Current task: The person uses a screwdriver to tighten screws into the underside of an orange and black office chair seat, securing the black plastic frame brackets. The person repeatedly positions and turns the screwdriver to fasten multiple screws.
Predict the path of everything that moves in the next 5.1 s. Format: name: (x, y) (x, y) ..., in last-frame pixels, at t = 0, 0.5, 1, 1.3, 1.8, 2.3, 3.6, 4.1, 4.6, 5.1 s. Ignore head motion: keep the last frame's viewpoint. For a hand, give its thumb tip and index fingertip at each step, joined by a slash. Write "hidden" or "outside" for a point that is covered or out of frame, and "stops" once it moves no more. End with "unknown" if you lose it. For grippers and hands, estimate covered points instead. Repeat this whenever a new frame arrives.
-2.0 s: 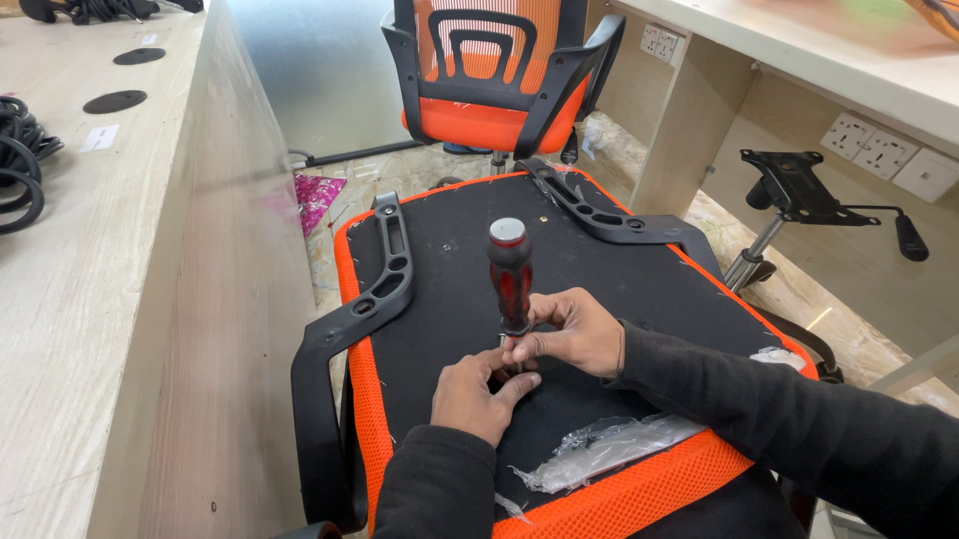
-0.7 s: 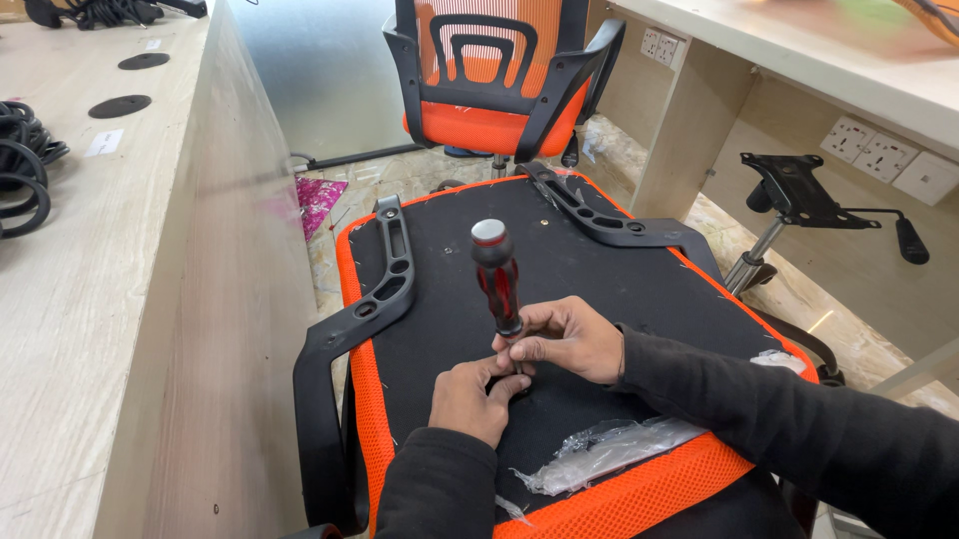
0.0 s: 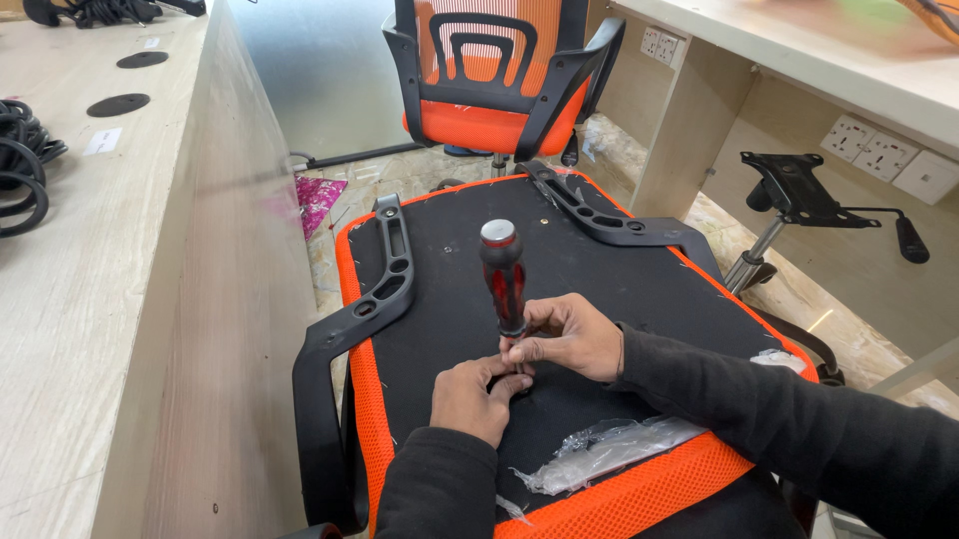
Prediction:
red and black screwdriver: (508, 302) (506, 299) (514, 296) (506, 300) (516, 302) (517, 301) (514, 297) (441, 313) (464, 284) (480, 276)
metal screw: hidden hidden hidden hidden hidden hidden (525, 385) (512, 367) (529, 359) hidden
left hand: (524, 377)/(527, 369) (524, 376)/(527, 368) (526, 377)/(531, 370) (525, 378)/(528, 371) (527, 378)/(530, 371) (526, 380)/(525, 370) (523, 376)/(529, 371) (491, 335)/(503, 345) (496, 322)/(507, 327) (487, 317)/(501, 329)
right hand: (517, 354)/(509, 349) (517, 354)/(503, 348) (519, 352)/(508, 348) (521, 353)/(507, 350) (520, 357)/(512, 350) (517, 359)/(509, 348) (519, 334)/(497, 323) (512, 348)/(481, 324) (542, 346)/(520, 334) (524, 403)/(501, 356)

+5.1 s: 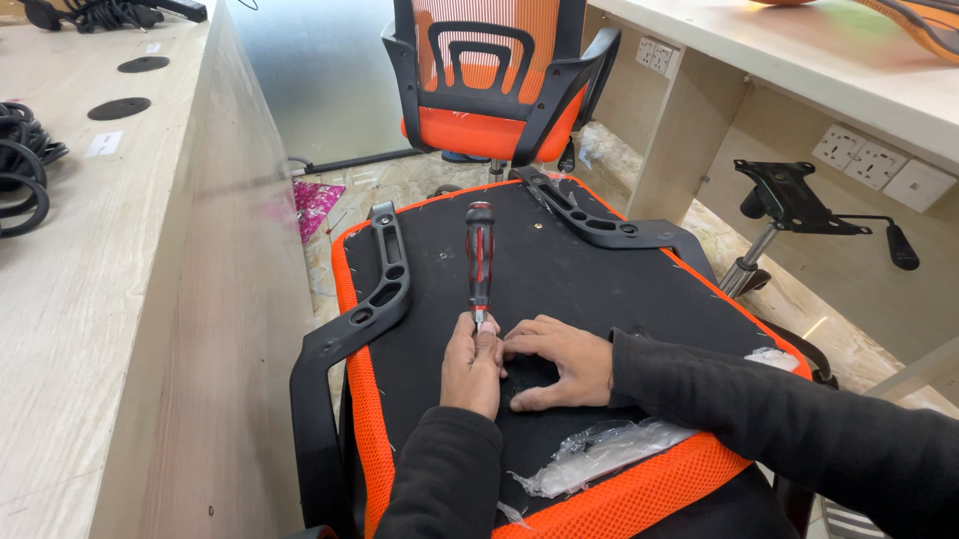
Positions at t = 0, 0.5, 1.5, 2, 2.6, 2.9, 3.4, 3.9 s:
red and black screwdriver: (479, 281) (472, 281) (616, 270) (687, 231) (689, 221) (675, 230) (672, 241) (669, 257)
left hand: (487, 323)/(500, 335) (481, 322)/(497, 332) (607, 307)/(602, 308) (638, 354)/(630, 341) (618, 344)/(627, 318) (603, 338)/(618, 306) (635, 327)/(635, 310) (658, 326)/(652, 324)
right hand: (523, 409)/(500, 361) (505, 404)/(490, 379) (624, 348)/(608, 328) (700, 229)/(668, 240) (706, 223)/(670, 230) (694, 231)/(654, 238) (687, 251)/(654, 244) (689, 251)/(648, 245)

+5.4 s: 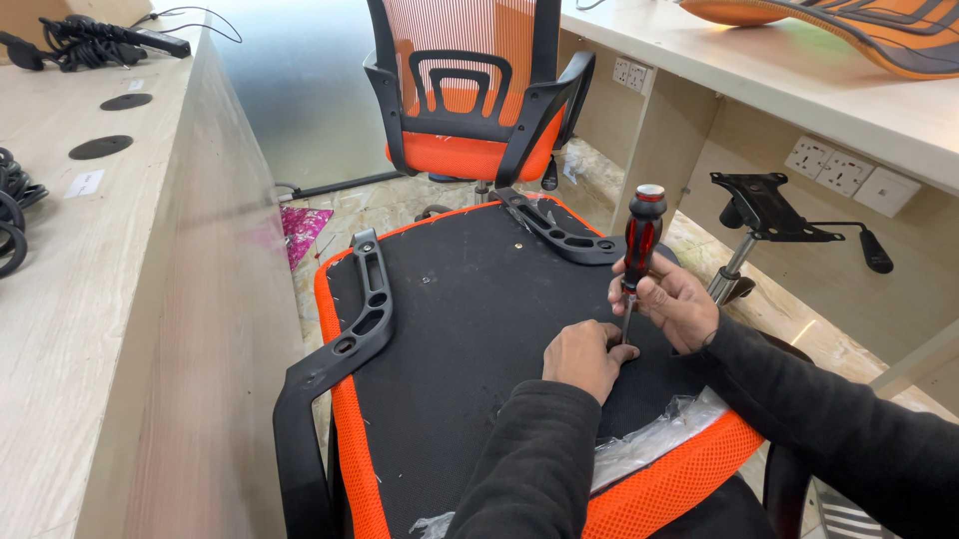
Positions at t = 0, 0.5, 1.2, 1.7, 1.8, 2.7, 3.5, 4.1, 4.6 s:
right hand: (646, 282)/(624, 270) (648, 278)/(623, 271) (643, 287)/(626, 264) (647, 280)/(619, 272) (646, 284)/(624, 268) (644, 285)/(620, 276) (631, 312)/(618, 301) stops

